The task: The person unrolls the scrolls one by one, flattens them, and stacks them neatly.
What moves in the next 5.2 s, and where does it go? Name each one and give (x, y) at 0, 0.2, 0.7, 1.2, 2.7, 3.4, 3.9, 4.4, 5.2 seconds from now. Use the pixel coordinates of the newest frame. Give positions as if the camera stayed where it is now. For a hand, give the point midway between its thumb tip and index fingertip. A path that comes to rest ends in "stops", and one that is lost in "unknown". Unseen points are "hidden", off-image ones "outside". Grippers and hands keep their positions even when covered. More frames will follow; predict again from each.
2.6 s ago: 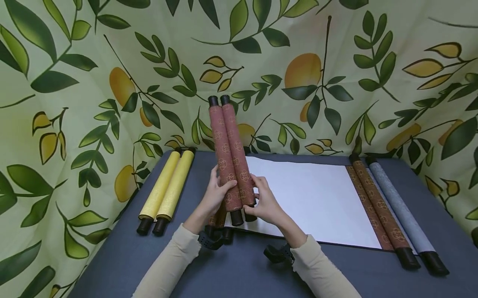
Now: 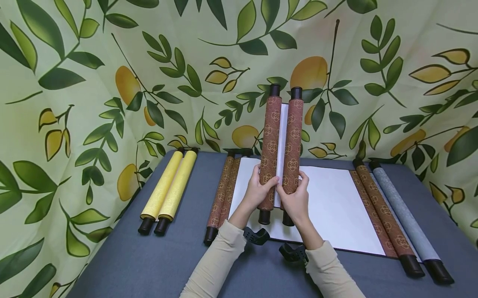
left hand: (277, 170) (276, 170) (272, 168) (268, 164) (267, 168) (268, 169) (267, 168) (265, 168) (258, 161)
right hand: (292, 178) (292, 178) (295, 179) (297, 178) (304, 178) (306, 179) (307, 177) (307, 177) (314, 175)

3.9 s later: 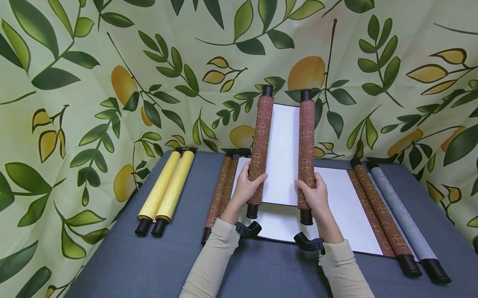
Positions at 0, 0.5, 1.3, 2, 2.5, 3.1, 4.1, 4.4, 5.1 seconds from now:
left hand: (265, 168) (263, 169) (256, 161) (259, 164) (258, 165) (256, 167) stops
right hand: (305, 177) (305, 177) (312, 175) (308, 177) (307, 178) (313, 179) (318, 178) stops

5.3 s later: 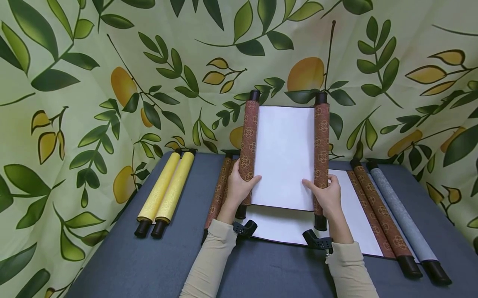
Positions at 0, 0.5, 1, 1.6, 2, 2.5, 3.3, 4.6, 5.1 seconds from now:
left hand: (253, 167) (251, 167) (251, 167) (247, 166) (243, 165) stops
right hand: (318, 179) (323, 179) (325, 177) (329, 176) (332, 178) (332, 179) (330, 181) (333, 178) (337, 177)

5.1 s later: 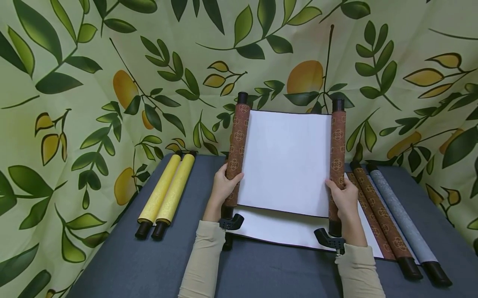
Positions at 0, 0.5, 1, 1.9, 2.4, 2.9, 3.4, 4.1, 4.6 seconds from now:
left hand: (241, 169) (237, 168) (239, 168) (234, 166) (234, 166) (231, 164) (227, 161) (231, 165) (229, 166)
right hand: (337, 179) (340, 179) (343, 178) (341, 178) (345, 178) (349, 177) (351, 176) (352, 175) (351, 179)

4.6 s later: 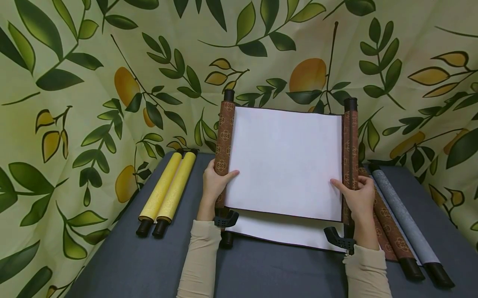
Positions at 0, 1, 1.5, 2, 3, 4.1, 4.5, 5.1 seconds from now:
left hand: (230, 165) (227, 166) (225, 165) (228, 166) (223, 163) (219, 164) (218, 161) (216, 160)
right hand: (353, 179) (358, 181) (360, 179) (366, 179) (372, 179) (374, 182) (379, 180) (379, 181)

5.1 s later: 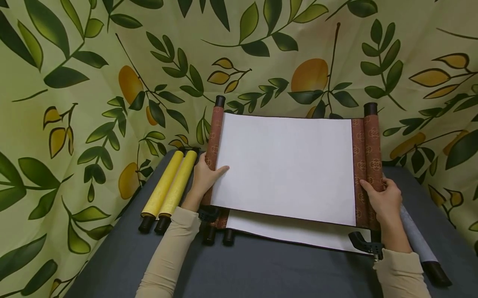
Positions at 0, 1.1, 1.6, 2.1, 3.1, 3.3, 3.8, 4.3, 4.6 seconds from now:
reddish-brown patterned scroll with white paper: (288, 168) (285, 178) (283, 190) (282, 196) (281, 200) stops
left hand: (218, 158) (210, 166) (207, 173) (208, 179) (209, 183) (210, 183) (210, 186) (199, 180) (184, 175)
right hand: (379, 181) (380, 190) (377, 195) (374, 200) (370, 204) (371, 205) (372, 208) (348, 200) (299, 198)

